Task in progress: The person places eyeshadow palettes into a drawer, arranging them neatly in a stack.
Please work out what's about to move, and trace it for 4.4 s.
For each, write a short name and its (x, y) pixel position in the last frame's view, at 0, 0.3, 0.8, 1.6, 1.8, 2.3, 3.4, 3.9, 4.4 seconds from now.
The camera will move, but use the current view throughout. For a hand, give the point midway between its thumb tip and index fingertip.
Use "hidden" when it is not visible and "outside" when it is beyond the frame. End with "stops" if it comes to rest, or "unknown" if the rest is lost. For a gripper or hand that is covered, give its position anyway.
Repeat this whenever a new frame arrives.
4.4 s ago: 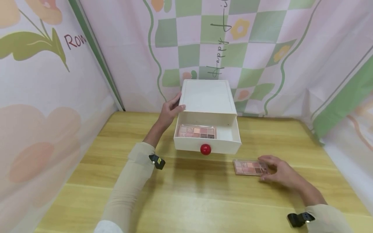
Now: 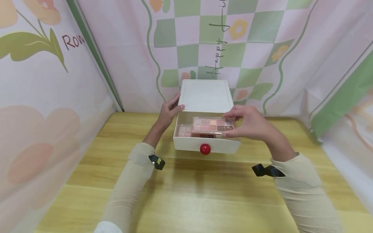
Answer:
pink eyeshadow palette: (213, 126) (205, 129) (198, 129) stops
right hand: (230, 128) (221, 131) (214, 132) (228, 124) (234, 126) (237, 144) (211, 159) (208, 151) (208, 146)

